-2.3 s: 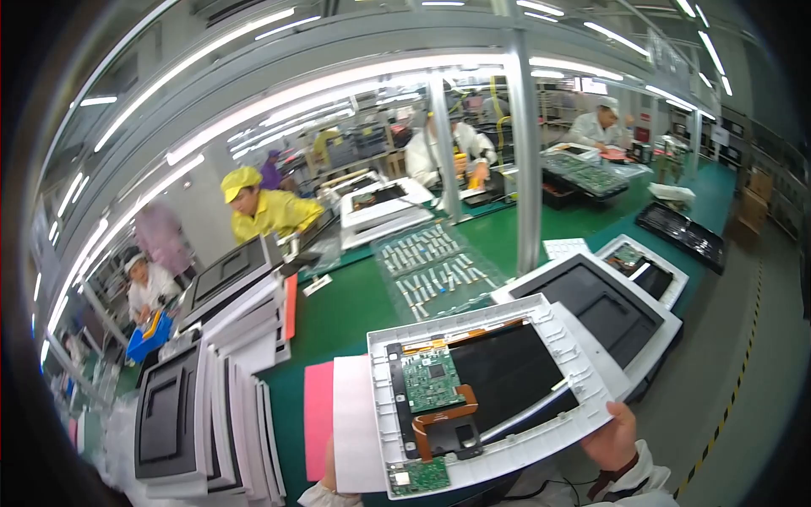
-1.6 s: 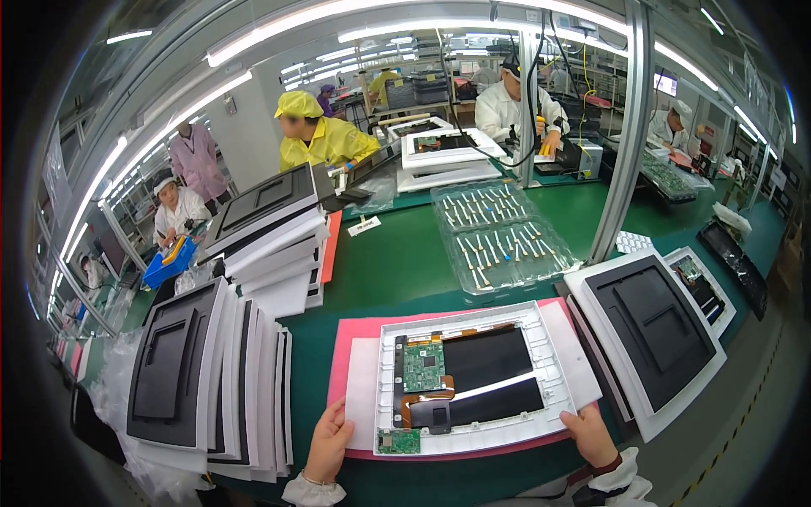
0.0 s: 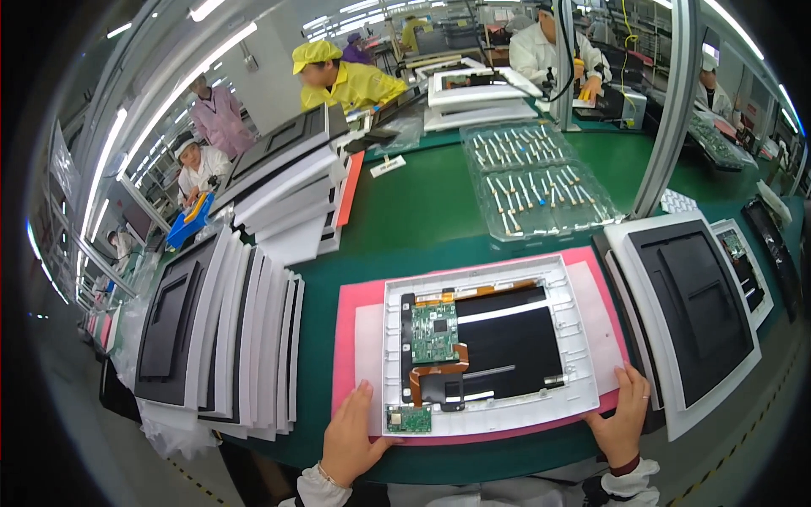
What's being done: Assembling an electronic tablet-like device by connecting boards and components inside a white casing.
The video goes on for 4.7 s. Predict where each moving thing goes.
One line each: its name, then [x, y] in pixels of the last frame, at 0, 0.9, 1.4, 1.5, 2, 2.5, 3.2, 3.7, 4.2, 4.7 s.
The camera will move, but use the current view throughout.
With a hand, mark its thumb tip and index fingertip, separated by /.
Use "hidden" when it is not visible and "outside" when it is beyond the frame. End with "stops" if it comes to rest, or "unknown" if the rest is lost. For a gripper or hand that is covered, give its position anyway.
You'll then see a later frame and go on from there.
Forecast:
left hand: [399, 437]/[368, 388] [392, 431]/[377, 397] [388, 433]/[368, 391] [388, 430]/[369, 391] [389, 433]/[369, 391] [394, 432]/[380, 395] [384, 430]/[381, 402] [378, 424]/[374, 394] [359, 404]/[345, 363] [349, 364]/[353, 347]
right hand: [578, 410]/[622, 371] [581, 413]/[613, 378] [572, 415]/[591, 383] [570, 415]/[589, 381] [572, 414]/[591, 382] [573, 413]/[592, 380] [578, 416]/[592, 388] [589, 411]/[595, 383] stops

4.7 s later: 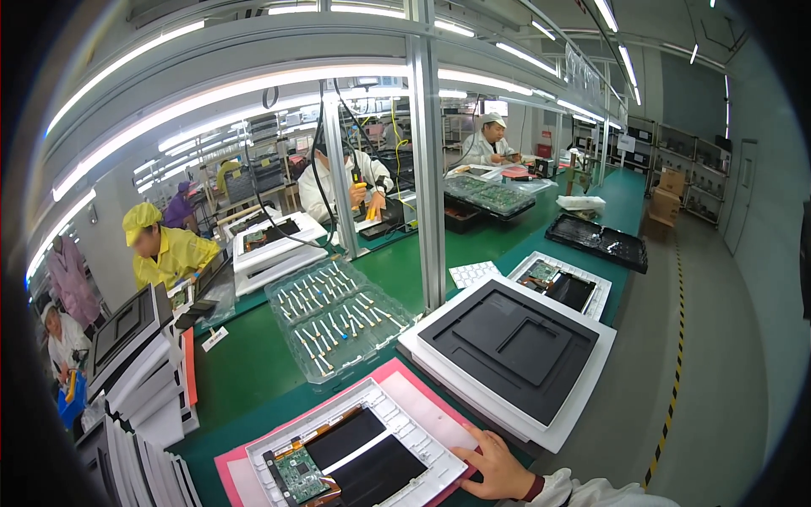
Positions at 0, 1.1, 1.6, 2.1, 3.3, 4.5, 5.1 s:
open tablet assembly in white casing: [350, 461] [334, 454] [337, 456] [337, 462] stops
white foam sheet: [245, 483] [224, 482] [231, 477] [234, 491] [251, 500] outside outside
left hand: outside/[252, 506] outside/[260, 505] outside/[251, 497] outside/[241, 490] outside/[237, 493] outside/[244, 501] outside/[245, 501]
right hand: [457, 476]/[457, 450] [448, 431]/[443, 407] [441, 432]/[438, 417] [454, 429]/[449, 414] [459, 412]/[452, 406] [345, 358]/[361, 352] [355, 358]/[363, 354]

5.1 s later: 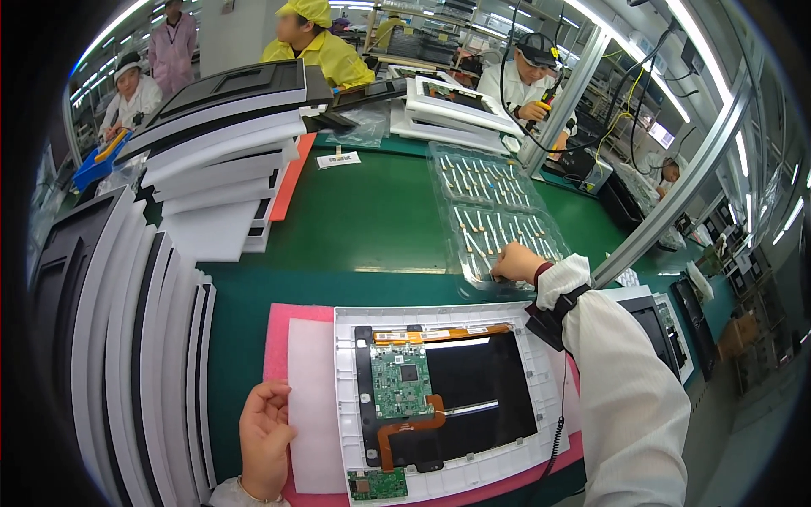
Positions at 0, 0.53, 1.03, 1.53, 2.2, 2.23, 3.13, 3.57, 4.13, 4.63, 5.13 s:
small white ribbon cable with blue tip: hidden [503, 250] [516, 394] outside outside outside outside outside outside outside [549, 493]
left hand: [292, 432]/[284, 388] [293, 429]/[288, 384] [306, 420]/[301, 378] [349, 481]/[348, 449] outside outside outside outside outside [293, 453]/[273, 424] [296, 435]/[288, 427]
right hand: [492, 274]/[500, 275] [502, 250]/[504, 257] [521, 408]/[520, 406] outside outside outside outside outside outside outside [554, 493]/[547, 495]

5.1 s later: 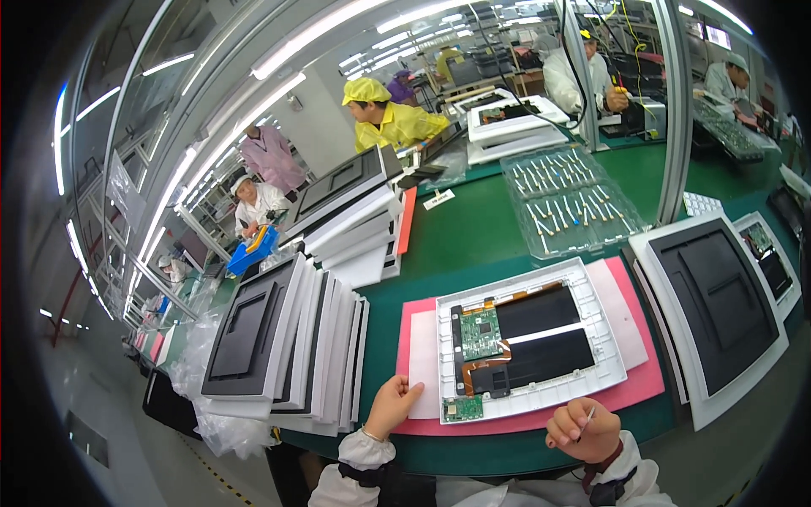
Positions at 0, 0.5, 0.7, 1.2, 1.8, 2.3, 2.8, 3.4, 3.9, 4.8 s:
open tablet assembly in white casing: [527, 341] [527, 341] [527, 341] [532, 347] [533, 348] [530, 348] [530, 348] [530, 348] [528, 351] [533, 357]
white foam sheet: [424, 365] [424, 365] [424, 365] [433, 390] [437, 395] [428, 375] [428, 375] [428, 375] [427, 373] [433, 422]
left hand: [421, 385]/[418, 383] [426, 387]/[424, 389] [428, 395]/[423, 398] [437, 418]/[431, 410] [431, 400]/[421, 406] [461, 403]/[460, 395] [540, 389]/[541, 384] [511, 423]/[527, 409] [505, 389]/[508, 381] [493, 373]/[502, 372]
right hand: [590, 422]/[586, 425] [592, 422]/[594, 422] [589, 422]/[591, 423] [590, 427]/[594, 426] [590, 426]/[594, 425] [590, 427]/[592, 426] [603, 421]/[605, 422] [616, 415]/[618, 417] [617, 419]/[616, 421] [609, 423]/[606, 427]

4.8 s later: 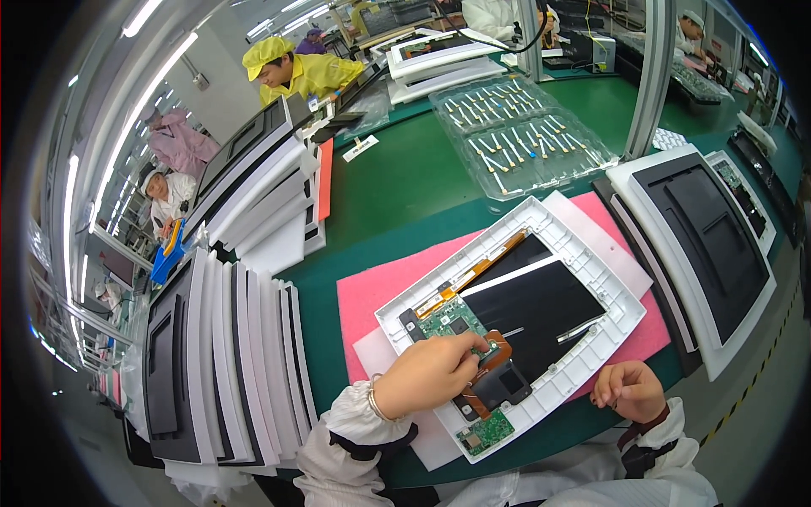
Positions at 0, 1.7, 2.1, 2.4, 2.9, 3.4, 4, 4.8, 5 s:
open tablet assembly in white casing: [512, 323] [519, 318] [515, 314] [517, 311] [512, 317] [528, 325] [516, 324] stops
white foam sheet: [412, 425] [413, 409] [414, 405] [411, 396] [417, 410] [443, 441] stops
small white ribbon cable with blue tip: hidden [609, 387] [626, 369] [623, 361] [633, 336] [648, 325] [531, 370] stops
left hand: [474, 357]/[482, 352] [453, 326]/[462, 314] [426, 300]/[420, 277] [425, 298]/[418, 277] [430, 307]/[417, 290] [461, 335]/[454, 311] [475, 328]/[480, 311] unknown
right hand: [623, 391]/[619, 394] [618, 384]/[613, 385] [632, 362]/[621, 360] [629, 354]/[621, 353] [636, 333]/[632, 328] [649, 322]/[641, 323] [532, 368]/[534, 379] stops

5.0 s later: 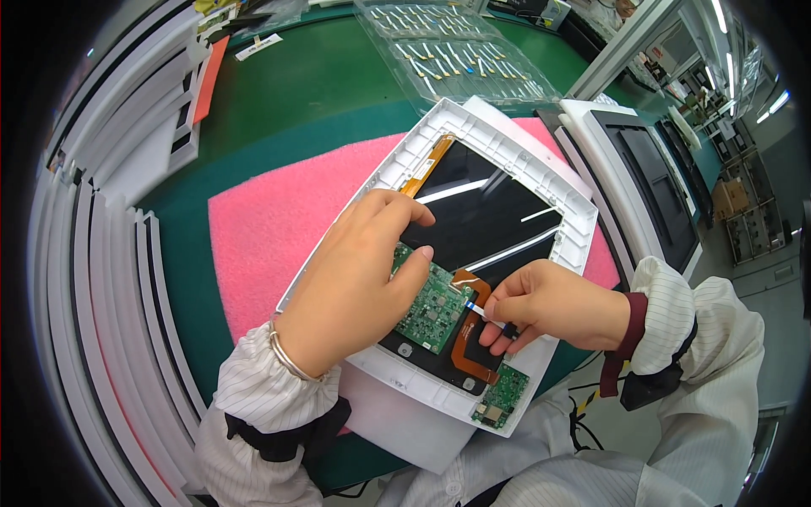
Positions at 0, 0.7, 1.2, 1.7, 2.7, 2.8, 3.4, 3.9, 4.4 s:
right hand: [488, 311]/[485, 324] [487, 311]/[486, 324] [482, 306]/[483, 323] [482, 305]/[484, 322] [480, 310]/[487, 303] stops

